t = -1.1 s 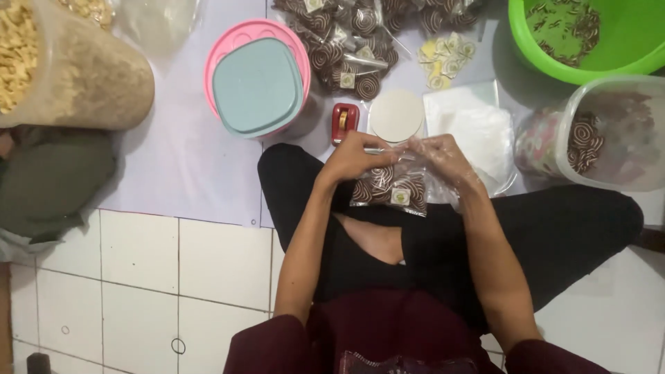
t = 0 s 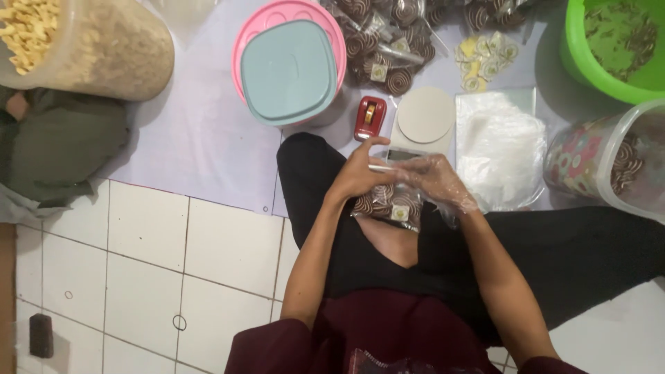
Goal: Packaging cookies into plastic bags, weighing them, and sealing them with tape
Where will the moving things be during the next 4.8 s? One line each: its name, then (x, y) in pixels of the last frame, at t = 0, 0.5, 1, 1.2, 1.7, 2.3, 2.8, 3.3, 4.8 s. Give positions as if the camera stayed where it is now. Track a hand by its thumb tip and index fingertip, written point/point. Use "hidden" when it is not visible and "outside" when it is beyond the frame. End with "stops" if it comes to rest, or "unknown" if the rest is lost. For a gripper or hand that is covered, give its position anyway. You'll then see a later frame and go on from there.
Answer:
clear plastic bag of spiral cookies: (389, 197) (387, 188) (388, 184) (387, 185) (387, 183) (387, 182) (395, 180) (400, 186) (392, 182)
left hand: (399, 178)/(387, 140) (364, 150)/(362, 134) (367, 125)/(366, 131) (367, 125)/(365, 131) (357, 154)/(349, 153) (352, 147)/(349, 147) (391, 168)/(389, 167) (391, 171)/(391, 176) (393, 176)/(380, 190)
right hand: (389, 174)/(388, 165) (382, 163)/(382, 160) (375, 167)/(375, 165) (378, 167)/(376, 164) (379, 164)/(367, 143) (381, 161)/(368, 134) (390, 157)/(388, 152) (397, 167)/(395, 161) (391, 167)/(389, 163)

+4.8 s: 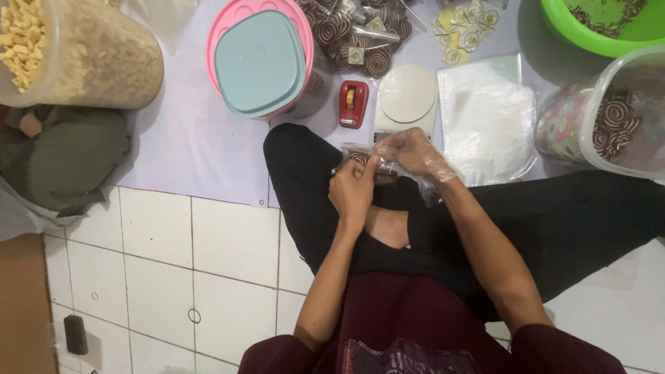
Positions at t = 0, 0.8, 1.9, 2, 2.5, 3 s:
left hand: (376, 159)/(366, 175) (385, 155)/(368, 134) (385, 159)/(377, 141) (384, 160)/(378, 142) (386, 164)/(381, 149) (374, 151)/(367, 146)
right hand: (373, 151)/(372, 148) (378, 146)/(386, 124) (383, 146)/(381, 146) (383, 152)/(383, 147) (385, 155)/(389, 151) (384, 184)/(372, 148)

